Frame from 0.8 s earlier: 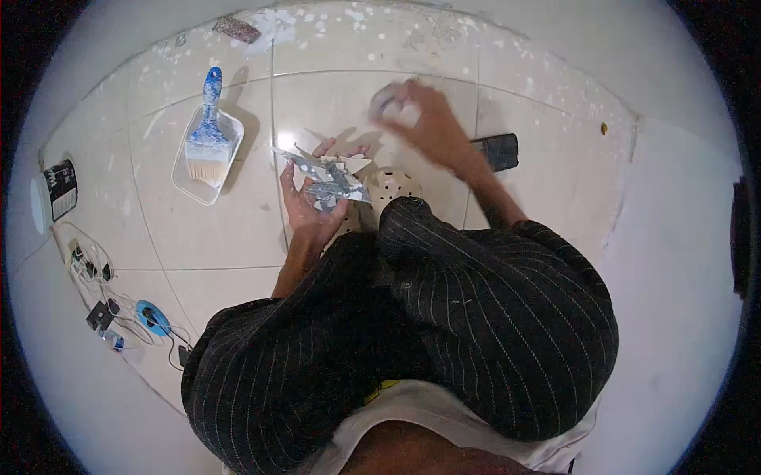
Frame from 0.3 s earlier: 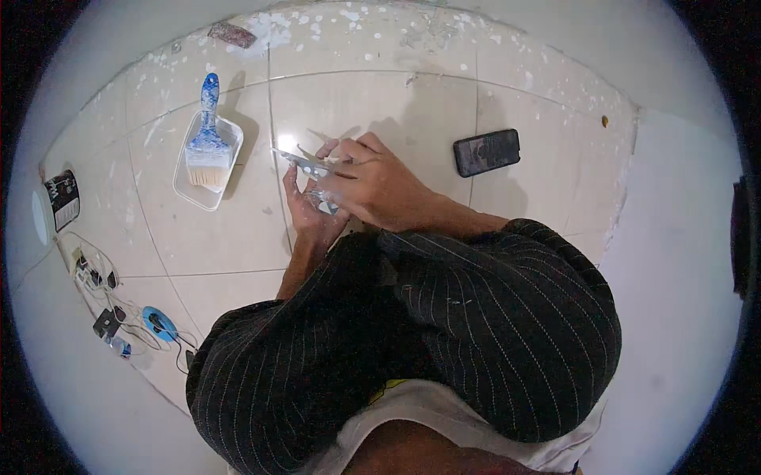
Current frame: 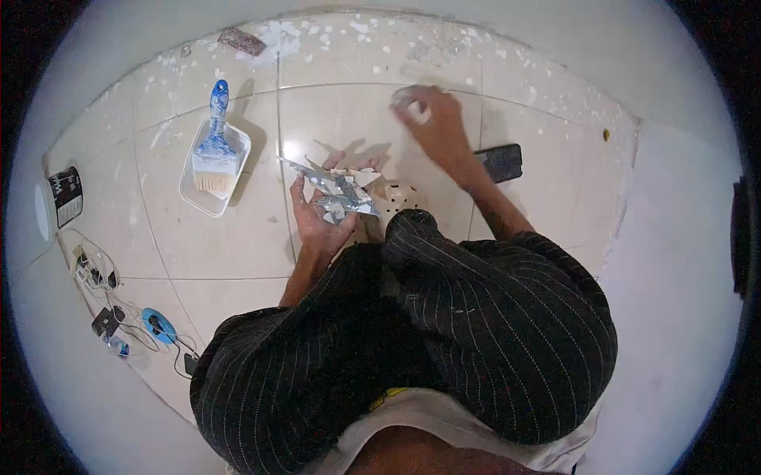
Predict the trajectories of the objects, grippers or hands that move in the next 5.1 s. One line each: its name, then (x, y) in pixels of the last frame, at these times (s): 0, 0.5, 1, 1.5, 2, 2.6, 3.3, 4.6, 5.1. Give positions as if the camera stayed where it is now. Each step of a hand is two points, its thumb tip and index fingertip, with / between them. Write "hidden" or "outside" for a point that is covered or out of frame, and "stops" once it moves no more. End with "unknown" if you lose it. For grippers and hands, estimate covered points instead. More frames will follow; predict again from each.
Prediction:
right hand: (394, 112)/(398, 100) (451, 64)/(455, 56) (452, 66)/(456, 59) (379, 157)/(379, 144) (415, 113)/(420, 97) (442, 72)/(444, 62) (453, 73)/(458, 70) (451, 73)/(454, 63) (420, 64)/(427, 53)

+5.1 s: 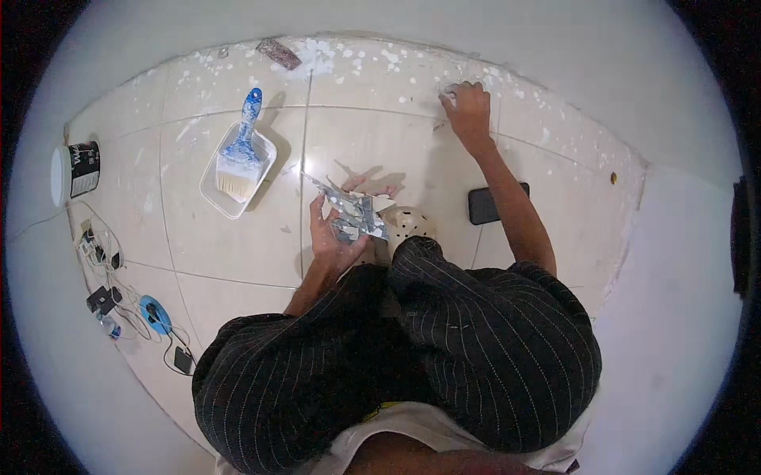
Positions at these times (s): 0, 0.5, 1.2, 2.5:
left hand: (321, 191)/(366, 177) (327, 198)/(366, 179) (334, 196)/(364, 180) (339, 194)/(368, 181)
right hand: (443, 99)/(451, 89) (429, 123)/(436, 114) (401, 173)/(410, 158) (430, 110)/(432, 100)

